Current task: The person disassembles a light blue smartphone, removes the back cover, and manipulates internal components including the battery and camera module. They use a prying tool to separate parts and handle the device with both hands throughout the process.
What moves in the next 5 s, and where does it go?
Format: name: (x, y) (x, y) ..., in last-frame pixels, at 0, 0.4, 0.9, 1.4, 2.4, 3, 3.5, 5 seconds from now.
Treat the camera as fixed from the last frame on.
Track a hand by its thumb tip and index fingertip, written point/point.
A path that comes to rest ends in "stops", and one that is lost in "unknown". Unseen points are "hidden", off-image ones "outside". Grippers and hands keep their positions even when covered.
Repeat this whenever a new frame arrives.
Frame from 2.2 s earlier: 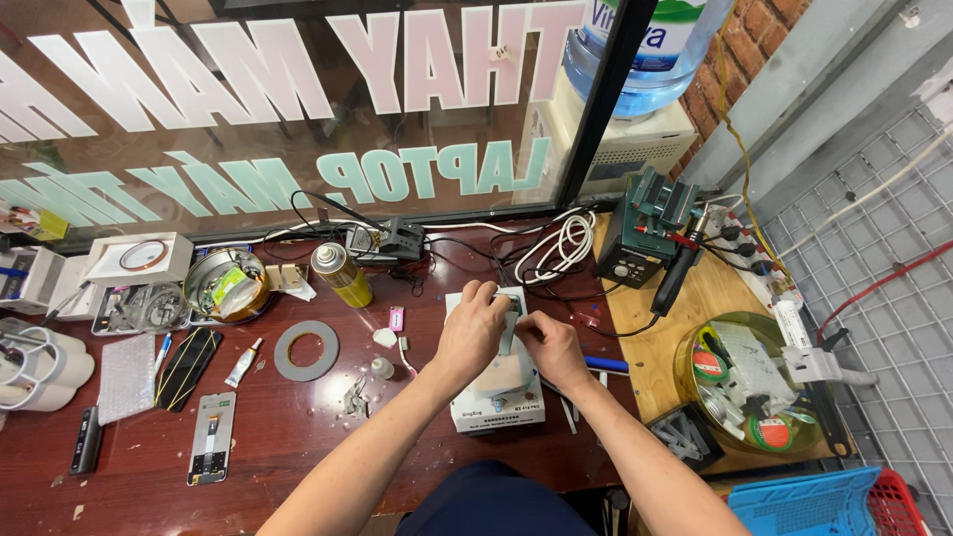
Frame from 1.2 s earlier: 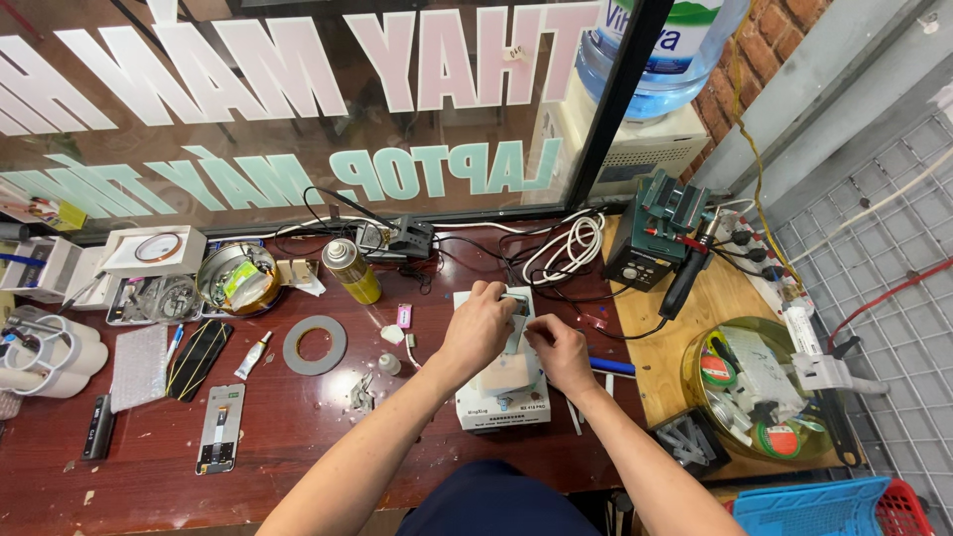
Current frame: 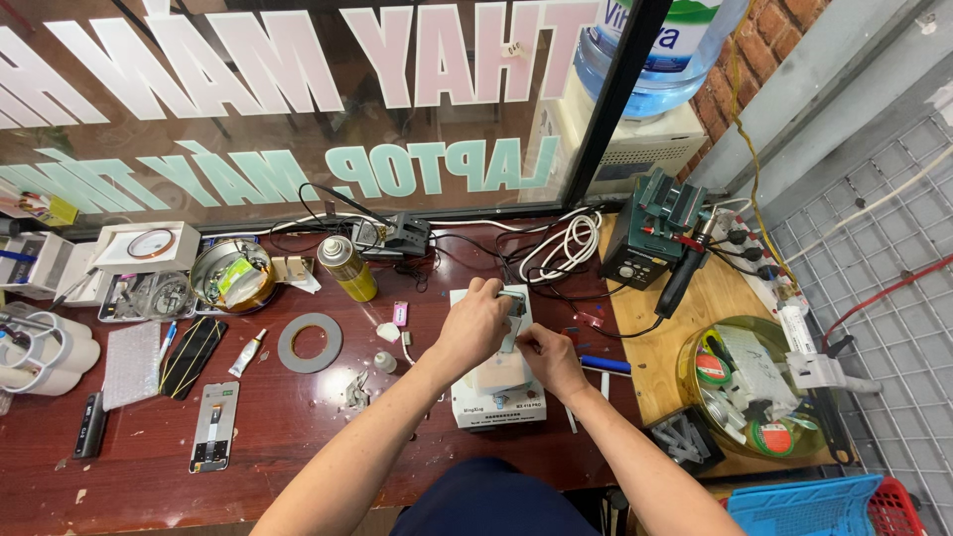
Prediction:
light blue smartphone body: (509, 322) (510, 323) (459, 322) (320, 386) (330, 377) (448, 342) (458, 340) (482, 347)
light blue phone back cover: (512, 325) (513, 326) (460, 324) (320, 386) (331, 379) (448, 344) (458, 341) (484, 348)
small clear squeeze bottle: (384, 362) (384, 362) (384, 362) (384, 362) (380, 341) (517, 339) (530, 339) (530, 350)
left hand: (503, 331)/(503, 313) (500, 327)/(503, 313) (447, 319)/(438, 304) (294, 386)/(296, 382) (306, 376)/(307, 367) (431, 339)/(428, 331) (442, 335)/(437, 329) (475, 362)/(481, 358)
right hand: (519, 345)/(521, 340) (520, 345)/(522, 341) (534, 310)/(544, 292) (413, 335)/(415, 318) (379, 353)/(373, 331) (511, 352)/(504, 322) (525, 352)/(518, 324) (532, 359)/(522, 336)

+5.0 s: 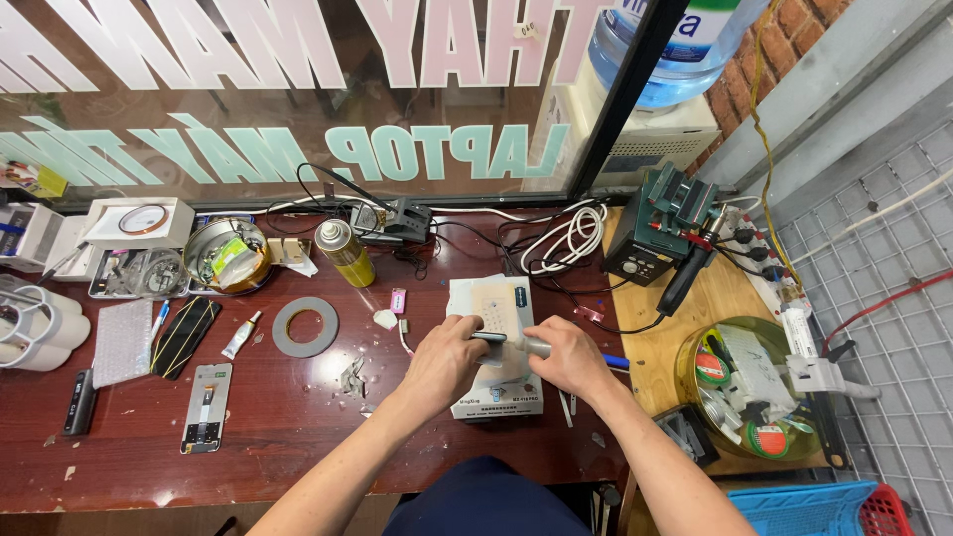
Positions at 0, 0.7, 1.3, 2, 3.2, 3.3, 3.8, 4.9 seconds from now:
light blue smartphone body: (487, 342) (487, 311) (471, 313) stops
light blue phone back cover: (488, 344) (490, 314) (472, 314) (477, 318) (484, 326) (481, 328) (495, 313) (498, 323)
small clear squeeze bottle: (535, 347) (591, 314) (556, 310) (547, 315) stops
left hand: (479, 358)/(485, 354) (489, 326)/(487, 319) (466, 312)/(462, 304) (461, 326)/(481, 307) (470, 329)/(477, 314) (470, 325)/(473, 315) (470, 336)/(483, 311) (466, 335)/(480, 312)
right hand: (536, 355)/(526, 332) (586, 310)/(590, 295) (551, 316)/(559, 297) (470, 294)/(480, 269) (490, 309)/(493, 308) (469, 311)/(501, 272) (487, 327)/(478, 313) (502, 338)/(486, 309)

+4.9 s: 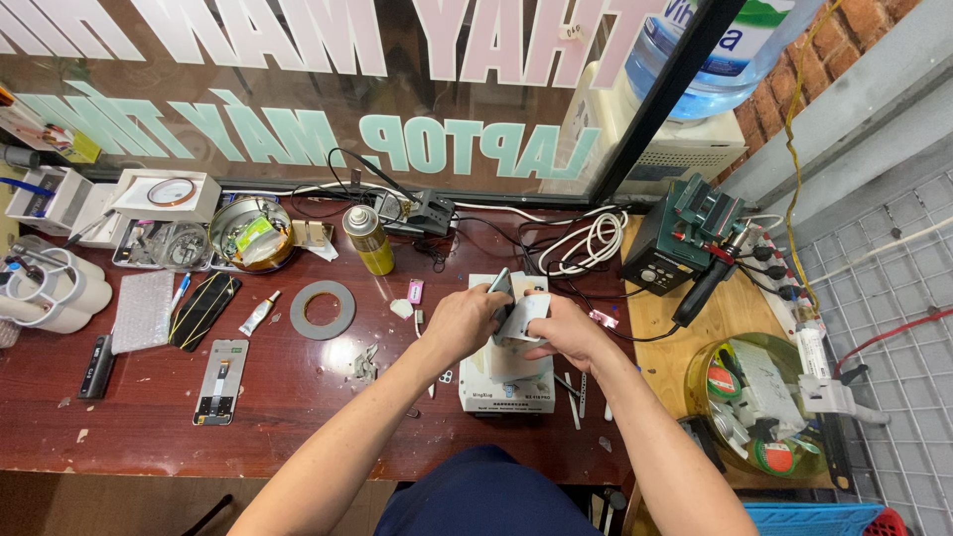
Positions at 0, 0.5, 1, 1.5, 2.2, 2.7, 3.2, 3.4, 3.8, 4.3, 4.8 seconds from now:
light blue smartphone body: (500, 301) (499, 301) (500, 302) (500, 302) (509, 307) (489, 319) (493, 331) (500, 341) (500, 347) stops
light blue phone back cover: (524, 316) (527, 319) (531, 323) (531, 324) (533, 315) (496, 321) (500, 334) (506, 342) (506, 349) stops
left hand: (492, 325)/(508, 303) (494, 325)/(507, 302) (493, 324)/(507, 302) (492, 325)/(506, 303) (504, 334)/(516, 274) (481, 292)/(485, 293) (513, 343)/(495, 280) (519, 358)/(506, 288) (514, 366)/(511, 294) (507, 367)/(505, 297) (507, 369)/(507, 297)
right hand: (528, 330)/(512, 301) (534, 333)/(521, 296) (540, 336)/(529, 298) (544, 340)/(530, 300) (534, 330)/(531, 286) (516, 346)/(506, 305) (506, 322)/(527, 269) (506, 322)/(515, 276) (518, 320)/(519, 272) (518, 322)/(510, 282) (527, 320)/(513, 282)

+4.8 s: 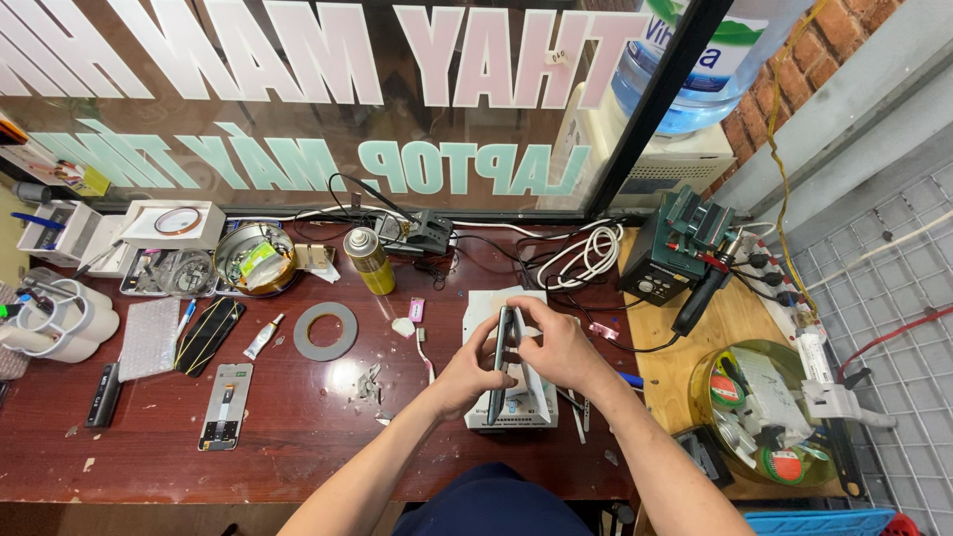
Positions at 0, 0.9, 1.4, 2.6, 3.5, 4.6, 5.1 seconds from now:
light blue phone back cover: (503, 366) (513, 364) (539, 359) (623, 344) (571, 335) (321, 412) (308, 421)
left hand: (509, 386)/(508, 313) (508, 387)/(513, 317) (500, 377)/(506, 321) (482, 348)/(494, 327) (498, 342)/(503, 320) (306, 406)/(305, 401) (298, 402)/(282, 397)
right hand: (527, 336)/(512, 299) (534, 335)/(519, 301) (541, 328)/(536, 293) (657, 328)/(656, 321) (615, 336)/(613, 332) (540, 342)/(539, 332) (538, 365)/(537, 356)

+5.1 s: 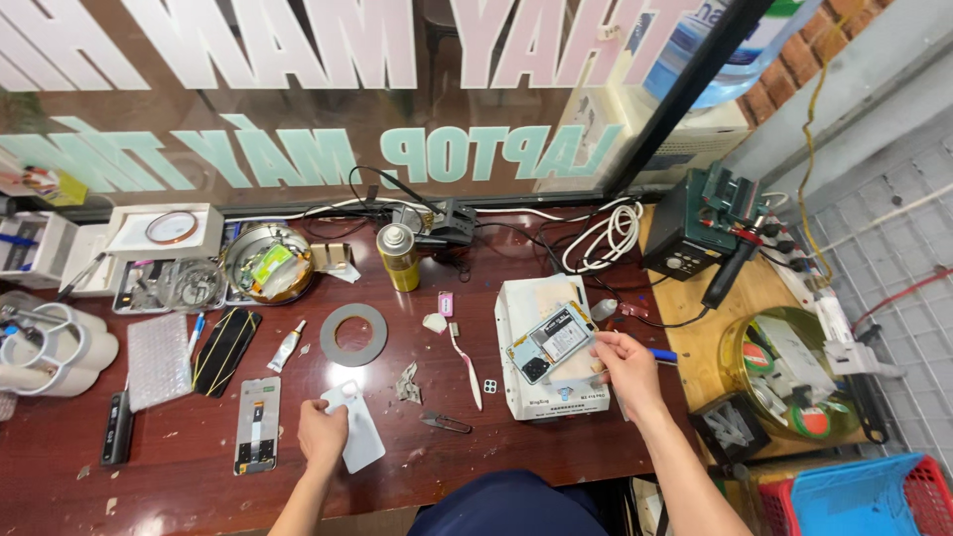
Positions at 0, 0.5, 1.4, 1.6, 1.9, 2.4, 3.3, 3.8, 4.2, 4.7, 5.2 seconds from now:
light blue smartphone body: (549, 341) (545, 344) (549, 335) (553, 331) (553, 328) (553, 327) (563, 332) (559, 338) (555, 318) stops
black electric screwdriver: (118, 427) (118, 427) (118, 427) (118, 427) (118, 427) (118, 427) (118, 427) (118, 427) (118, 427) (118, 427) (160, 420)
left hand: (344, 407)/(325, 404) (436, 376)/(435, 373) (509, 345)/(513, 343) (512, 339)/(518, 338) (513, 335)/(517, 334) (515, 332)/(520, 331) (516, 338)/(522, 335) (478, 384)/(477, 375) (418, 399)/(416, 402) (177, 408)/(175, 397) (174, 410)/(166, 416)
right hand: (599, 346)/(594, 337) (670, 358)/(668, 351) (595, 320)/(587, 317) (599, 318)/(591, 317) (600, 318)/(593, 318) (603, 317)/(592, 316) (613, 342)/(610, 332) (569, 359)/(569, 339) (483, 369)/(476, 359) (399, 355)/(395, 350) (355, 370)/(357, 365)

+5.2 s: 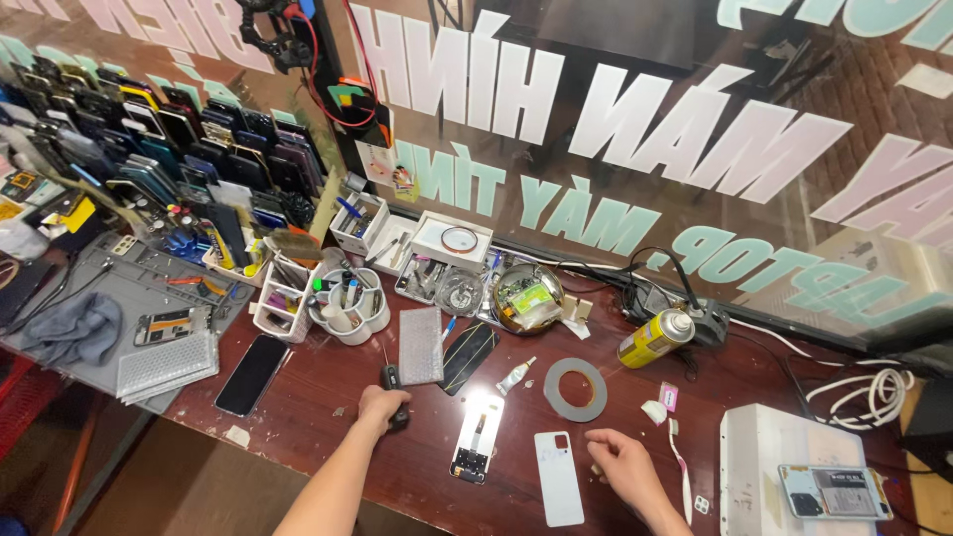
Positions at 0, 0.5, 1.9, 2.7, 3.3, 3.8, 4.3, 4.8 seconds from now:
light blue smartphone body: (834, 493) (834, 493) (834, 493) (831, 518) (832, 515) (818, 510) (832, 516) (834, 519)
black electric screwdriver: (395, 396) (537, 451) outside outside outside outside outside outside
left hand: (408, 394)/(396, 393) (551, 464)/(546, 448) (761, 500)/(732, 458) (778, 508)/(769, 491) (783, 495)/(774, 493) (783, 496)/(772, 496) (817, 497)/(760, 466) (831, 506)/(772, 465)
right hand: (593, 446)/(588, 439) (543, 498)/(547, 426) outside outside/(883, 535) outside/(870, 529) outside/(842, 525) outside outside/(875, 535)

